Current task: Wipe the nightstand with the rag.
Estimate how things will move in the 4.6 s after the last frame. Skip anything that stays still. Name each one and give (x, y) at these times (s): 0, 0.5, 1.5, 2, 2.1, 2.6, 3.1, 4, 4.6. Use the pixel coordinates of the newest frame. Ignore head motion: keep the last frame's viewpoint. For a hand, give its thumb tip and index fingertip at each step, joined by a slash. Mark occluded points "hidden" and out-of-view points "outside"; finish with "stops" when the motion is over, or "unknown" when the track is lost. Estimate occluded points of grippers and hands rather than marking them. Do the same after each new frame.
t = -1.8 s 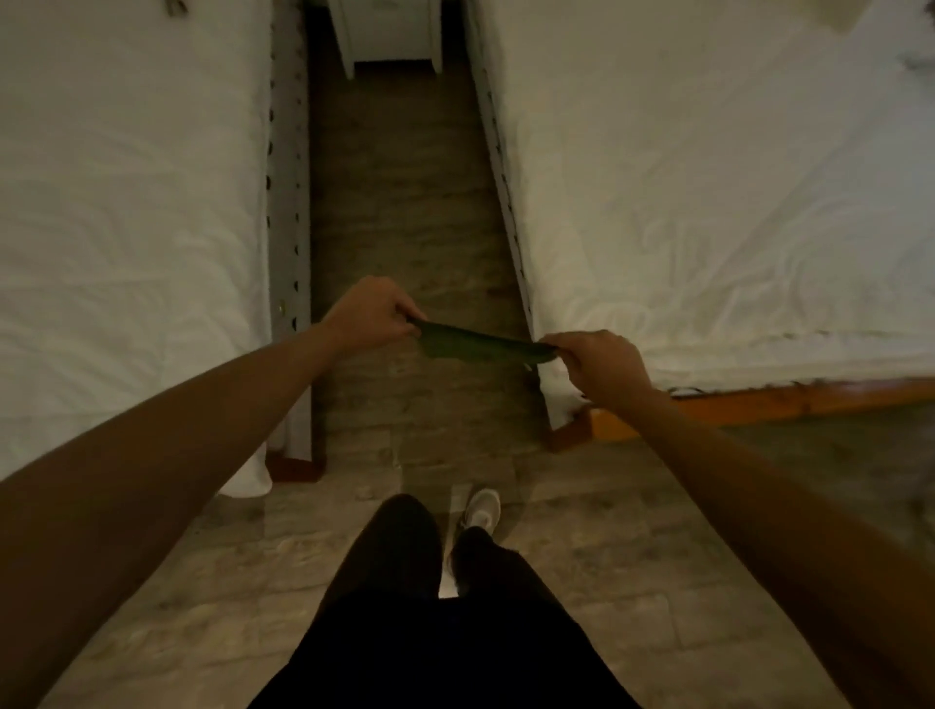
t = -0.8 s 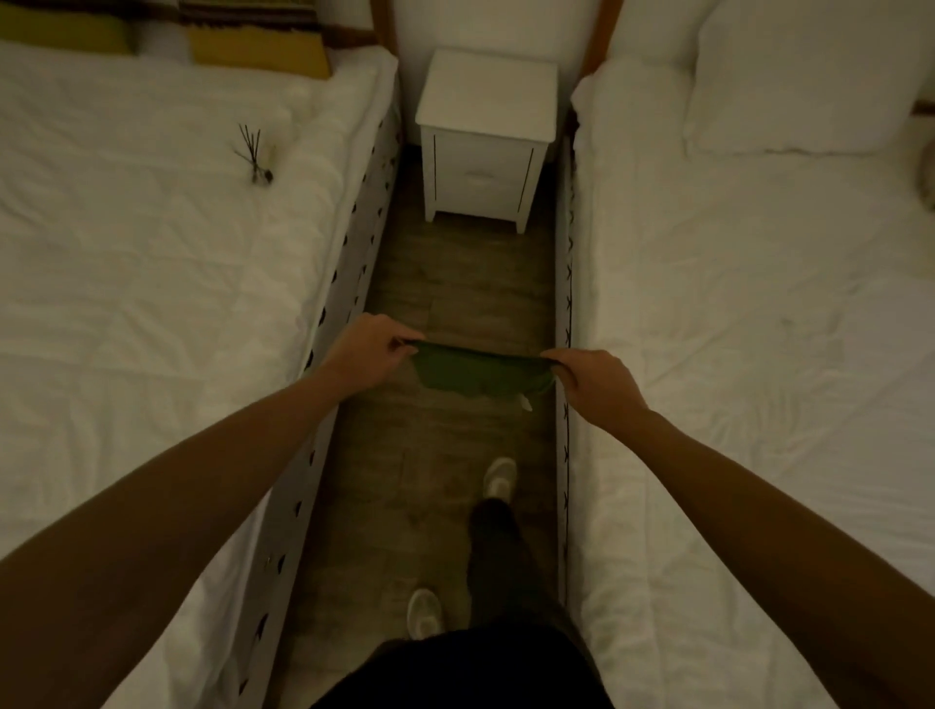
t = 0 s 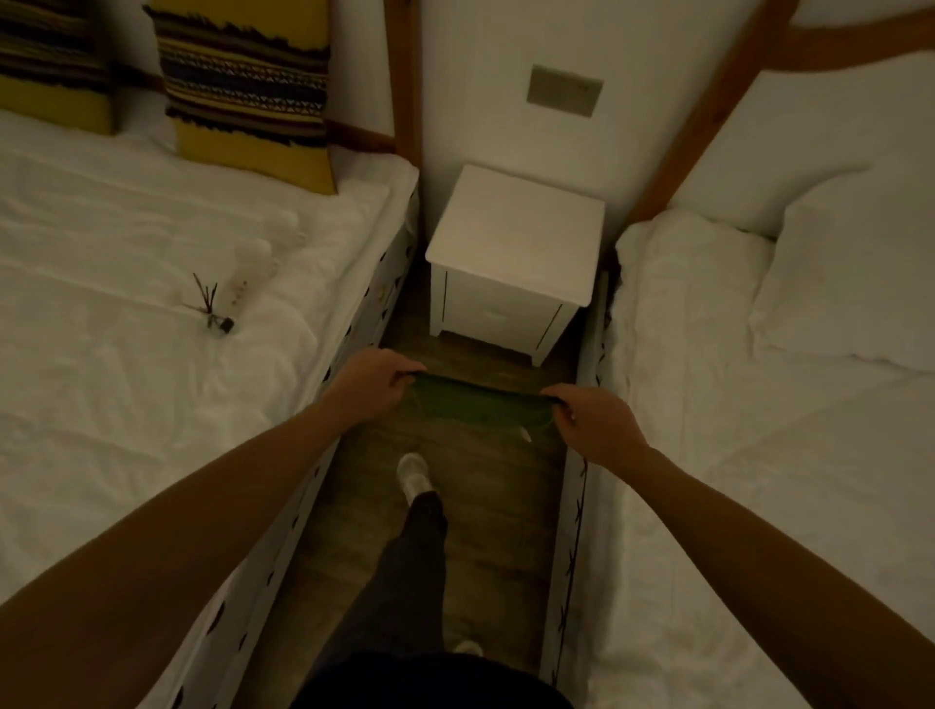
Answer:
dark green rag: (479, 403) (456, 263) (448, 233) (462, 223) (469, 209) (507, 213) (490, 240) (520, 260) (579, 223)
left hand: (408, 373)/(424, 363) (399, 242)/(410, 240) (428, 219)/(434, 218) (429, 192)/(432, 203) (434, 182)/(438, 192) (476, 194)/(477, 188) (483, 194)/(486, 185) (517, 202)/(515, 193) (519, 213)/(525, 199)
right hand: (560, 407)/(545, 394) (513, 262)/(505, 263) (467, 236)/(463, 219) (440, 225)/(431, 213) (447, 210)/(439, 197) (493, 202)/(508, 193) (467, 231)/(473, 220) (507, 255)/(524, 249) (573, 206)/(586, 202)

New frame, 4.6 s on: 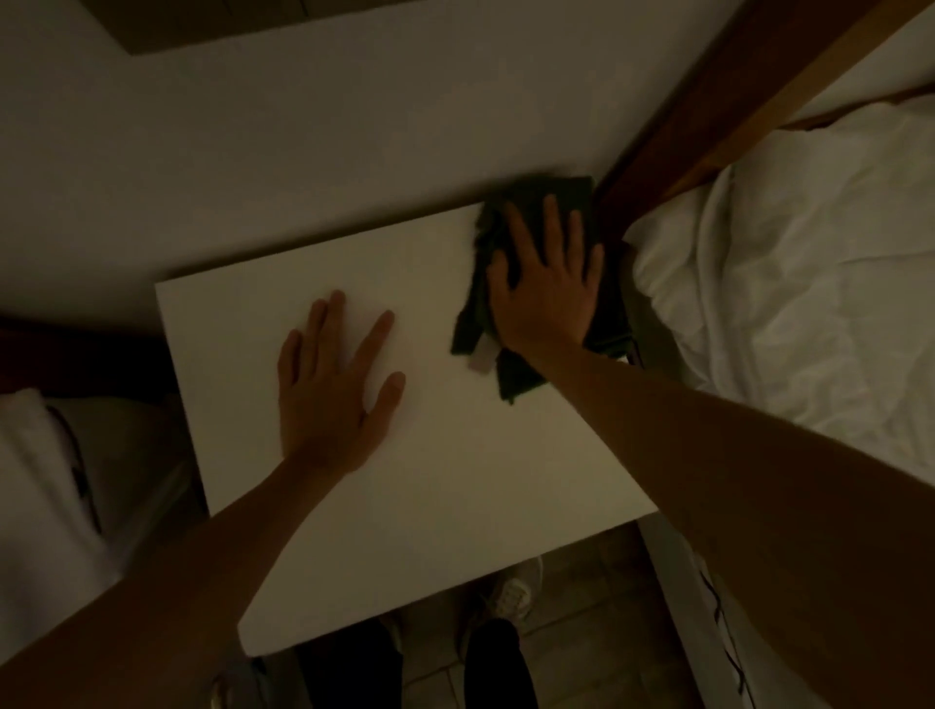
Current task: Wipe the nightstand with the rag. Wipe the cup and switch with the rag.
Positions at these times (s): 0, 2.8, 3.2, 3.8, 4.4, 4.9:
dark green rag: (538, 285) (75, 667) outside outside hidden hidden
left hand: (394, 371)/(379, 312) (43, 672)/(69, 666) outside outside unknown

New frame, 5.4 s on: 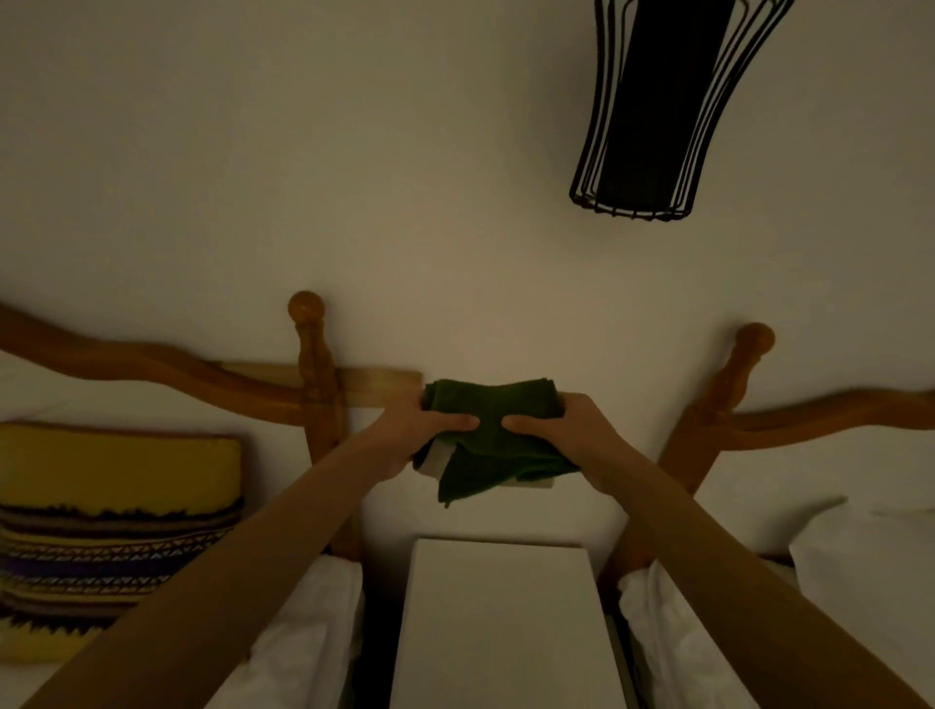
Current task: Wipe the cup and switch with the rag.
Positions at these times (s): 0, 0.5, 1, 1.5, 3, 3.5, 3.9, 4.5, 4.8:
dark green rag: (491, 436) (487, 398) (436, 420) (398, 469) (292, 655) (313, 497) (365, 308) (364, 123) (376, 98)
white cup with handle: outside outside outside outside outside (241, 516) (312, 309) (343, 153) (332, 89)
left hand: (481, 420)/(460, 404) (498, 396)/(497, 394) (453, 434)/(438, 433) (409, 524)/(378, 465) outside (263, 522)/(240, 495) (333, 303)/(303, 276) (339, 98)/(391, 139) (319, 41)/(339, 58)
right hand: (503, 421)/(518, 409) (482, 384)/(478, 388) (451, 411)/(452, 412) (390, 457)/(381, 468) (278, 639)/(295, 635) (303, 482)/(313, 469) (349, 293)/(362, 272) (348, 128)/(373, 66) (385, 50)/(364, 73)

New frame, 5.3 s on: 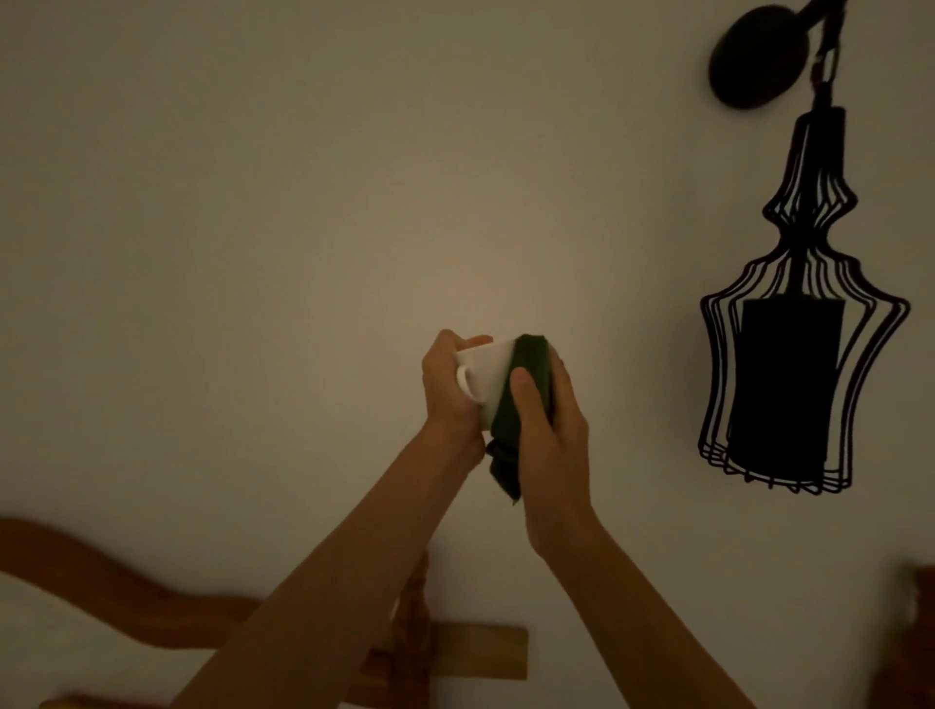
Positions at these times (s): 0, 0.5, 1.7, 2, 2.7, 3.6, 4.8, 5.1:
dark green rag: (522, 406) (587, 394) (607, 375) (599, 387) (582, 372) (512, 478) (532, 464) (517, 416)
white cup with handle: (489, 380) (549, 374) (577, 369) (595, 364) (572, 357) (491, 393) (464, 396) (465, 437)
left hand: (474, 346)/(482, 366) (492, 323)/(543, 344) (535, 297)/(574, 333) (555, 299)/(590, 326) (533, 318)/(548, 332) (454, 366)/(468, 364) (435, 370)/(458, 368) (442, 383)/(486, 401)
right hand: (519, 374)/(527, 350) (559, 355)/(568, 345) (605, 354)/(631, 306) (621, 336)/(570, 336) (591, 317)/(560, 338) (512, 424)/(484, 441) (533, 426)/(521, 447) (498, 389)/(514, 344)

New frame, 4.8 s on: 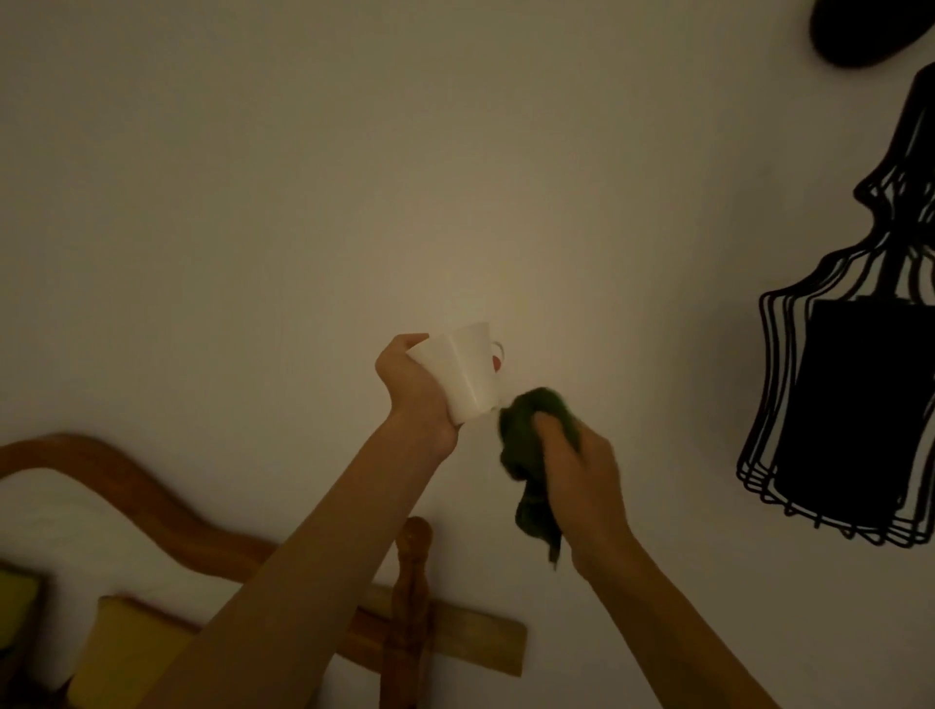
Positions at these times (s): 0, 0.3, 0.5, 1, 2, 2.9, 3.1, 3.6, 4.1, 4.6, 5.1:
dark green rag: (532, 456) (511, 400) (507, 400) (494, 449) outside outside outside outside outside (526, 501) (597, 394)
white cup with handle: (460, 373) (460, 417) (455, 417) (436, 489) outside outside outside outside hidden hidden hidden
white cup with handle: hidden hidden hidden hidden outside outside outside outside (311, 697) (491, 468) (565, 413)
left hand: (440, 344)/(463, 344) (447, 358)/(491, 382) (442, 364)/(474, 391) (464, 482)/(446, 444) outside outside outside outside (366, 706)/(347, 645) (477, 414)/(493, 426) (543, 370)/(555, 387)
right hand: (538, 415)/(522, 436) (491, 368)/(520, 323) (496, 354)/(508, 340) (488, 409)/(478, 420) outside outside outside outside (399, 651)/(400, 663) (536, 480)/(543, 436) (630, 350)/(590, 353)

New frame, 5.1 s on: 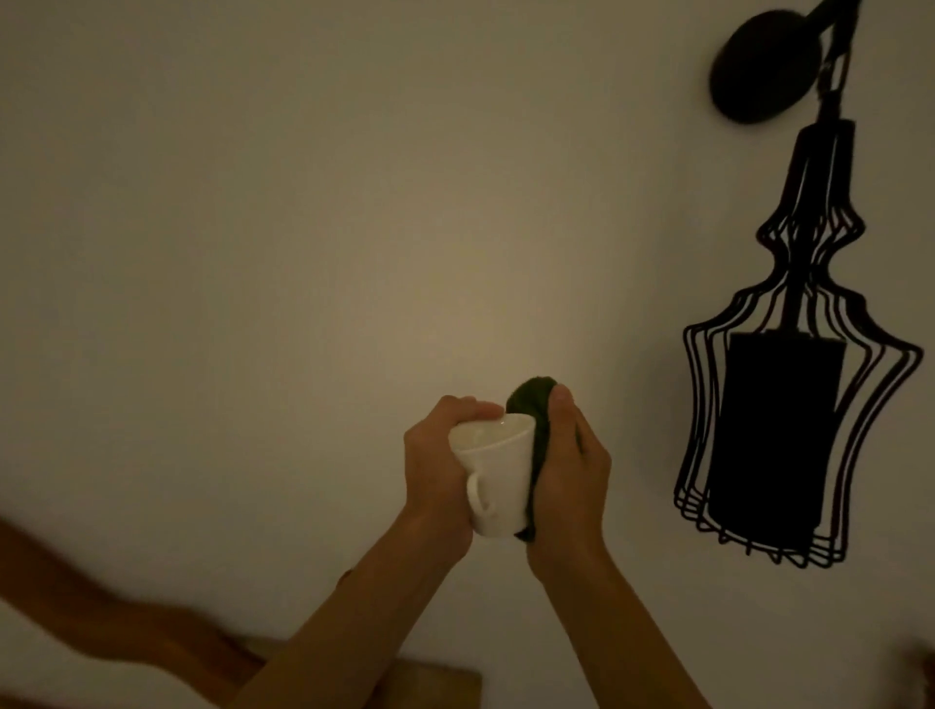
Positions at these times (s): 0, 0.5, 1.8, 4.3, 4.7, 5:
dark green rag: (535, 436) (568, 428) (566, 483) (568, 477) (546, 494) (551, 502)
white cup with handle: (497, 471) (539, 457) (542, 456) (500, 472) (515, 498) (541, 509)
left hand: (481, 411)/(493, 430) (513, 401)/(534, 413) (434, 390)/(498, 408) (448, 404)/(503, 409) (467, 423)/(523, 442) (530, 450)/(502, 412)
right hand: (565, 390)/(527, 393) (585, 388)/(541, 394) (590, 411)/(538, 399) (600, 406)/(541, 412) (573, 419)/(543, 433) (544, 420)/(535, 452)

